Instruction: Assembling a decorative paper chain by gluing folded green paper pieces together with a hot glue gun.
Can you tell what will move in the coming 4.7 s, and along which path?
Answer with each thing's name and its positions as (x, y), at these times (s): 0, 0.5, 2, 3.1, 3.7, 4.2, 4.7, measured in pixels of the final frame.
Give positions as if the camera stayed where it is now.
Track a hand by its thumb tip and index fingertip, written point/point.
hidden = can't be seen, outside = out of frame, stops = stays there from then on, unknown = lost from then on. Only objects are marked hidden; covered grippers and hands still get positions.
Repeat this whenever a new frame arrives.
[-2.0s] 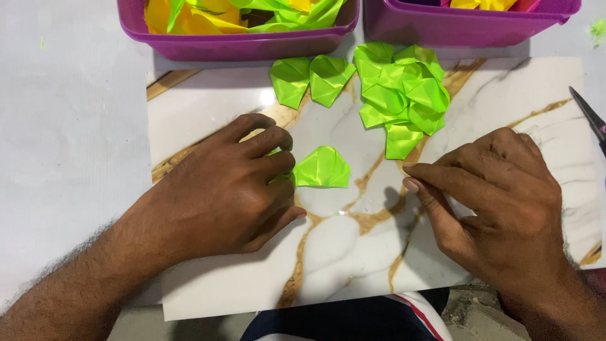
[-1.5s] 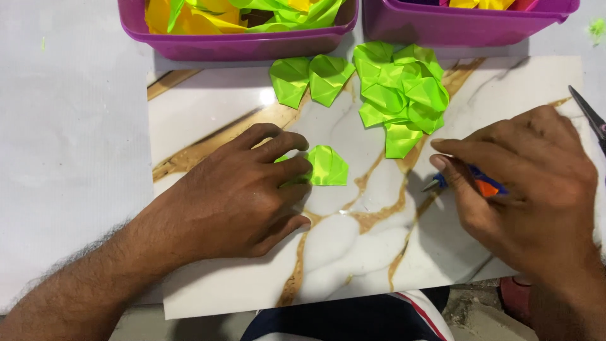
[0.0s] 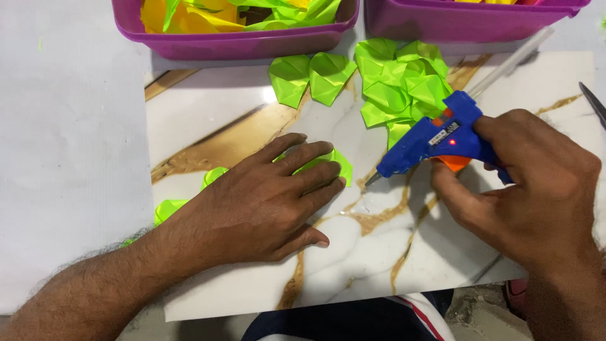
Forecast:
blue hot glue gun: (443, 140) (414, 137) stops
right hand: (440, 160)/(470, 129) (418, 159)/(435, 124) (427, 160)/(432, 131) (426, 157)/(432, 130) (430, 153)/(436, 119) (429, 155)/(435, 128) (427, 156)/(434, 131)

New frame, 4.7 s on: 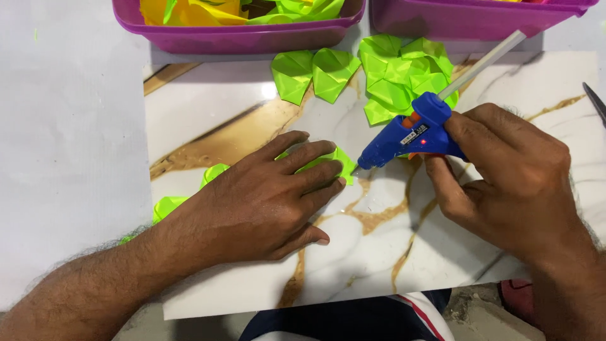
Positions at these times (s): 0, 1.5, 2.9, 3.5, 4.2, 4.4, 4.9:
right hand: (431, 153)/(439, 128) (435, 144)/(442, 115) (436, 152)/(442, 122) (433, 161)/(440, 130) (438, 150)/(449, 130) (436, 153)/(448, 138) (434, 153)/(447, 133)

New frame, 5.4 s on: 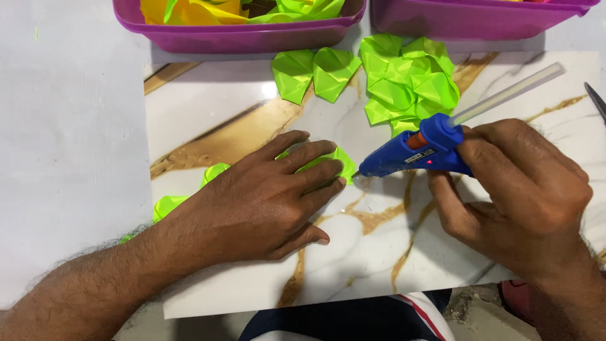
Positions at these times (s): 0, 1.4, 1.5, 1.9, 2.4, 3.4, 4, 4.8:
blue hot glue gun: (422, 152) (424, 143) (420, 145) (463, 131) (500, 153) (506, 157) stops
folded green paper piece: (403, 127) (403, 127) (403, 127) (403, 127) (403, 127) (387, 206) (372, 217) (350, 197)
left hand: (324, 246)/(334, 184) (325, 247)/(333, 185) (326, 248)/(334, 184) (325, 249)/(336, 185) (324, 247)/(336, 186) (323, 246)/(330, 189) (324, 249)/(327, 194) (321, 251)/(326, 193)
right hand: (443, 161)/(457, 144) (443, 153)/(454, 136) (442, 154)/(455, 134) (462, 158)/(497, 126) (499, 177)/(529, 152) (430, 214)/(412, 196) (400, 219)/(389, 202) (370, 204)/(366, 188)

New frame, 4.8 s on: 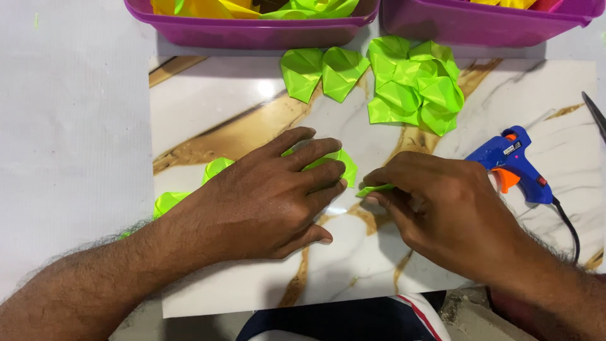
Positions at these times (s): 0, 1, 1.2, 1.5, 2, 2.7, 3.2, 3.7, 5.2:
folded green paper piece: (374, 190) (365, 179) (364, 179) (364, 177) (368, 174) (370, 163) (362, 169) (362, 168) (375, 168)
right hand: (374, 200)/(371, 184) (363, 184)/(370, 174) (361, 184)/(368, 172) (360, 184)/(368, 171) (360, 185)/(362, 168) (357, 189)/(363, 174) (353, 196)/(354, 183) (359, 188)/(354, 167) (390, 228)/(367, 184)

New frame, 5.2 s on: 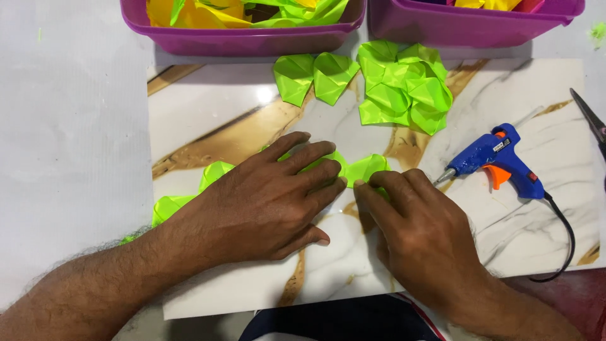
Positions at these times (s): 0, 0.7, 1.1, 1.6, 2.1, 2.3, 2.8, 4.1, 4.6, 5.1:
blue hot glue gun: (495, 154) (495, 154) (495, 154) (495, 154) (495, 154) (495, 154) (495, 154) (460, 150) (438, 153) (433, 156)
green folded paper chain: (216, 172) (216, 169) (217, 171) (219, 169) (214, 170) (210, 163) (222, 144) stops
folded green paper piece: (367, 170) (370, 170) (370, 172) (372, 172) (373, 173) (372, 169) (357, 152) (351, 155) stops
left hand: (323, 248)/(335, 185) (335, 245)/(328, 190) (332, 247)/(333, 183) (337, 255)/(335, 174) (339, 250)/(348, 168) (337, 237)/(336, 166) (338, 231)/(344, 158) (334, 255)/(345, 173) (333, 255)/(343, 178) (332, 258)/(343, 180)
right hand: (386, 228)/(362, 186) (403, 226)/(385, 187) (397, 225)/(381, 191) (393, 229)/(377, 193) (394, 230)/(381, 193) (415, 222)/(403, 189) (480, 194)/(496, 176) (453, 167)/(495, 150) (437, 169)/(472, 145) (436, 169)/(467, 149)

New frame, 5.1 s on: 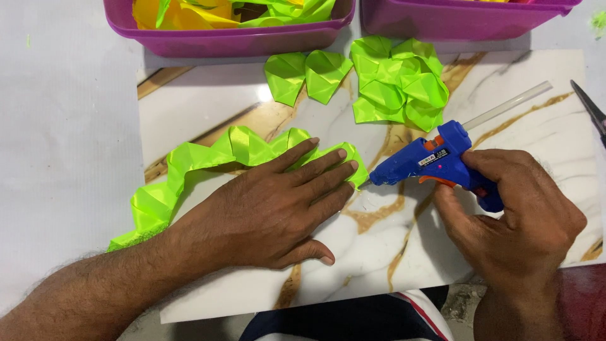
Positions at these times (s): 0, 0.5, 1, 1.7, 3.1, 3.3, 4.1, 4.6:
right hand: (439, 174)/(470, 154) (444, 172)/(473, 156) (445, 172)/(474, 159) (453, 165)/(481, 154) (440, 179)/(475, 162) stops

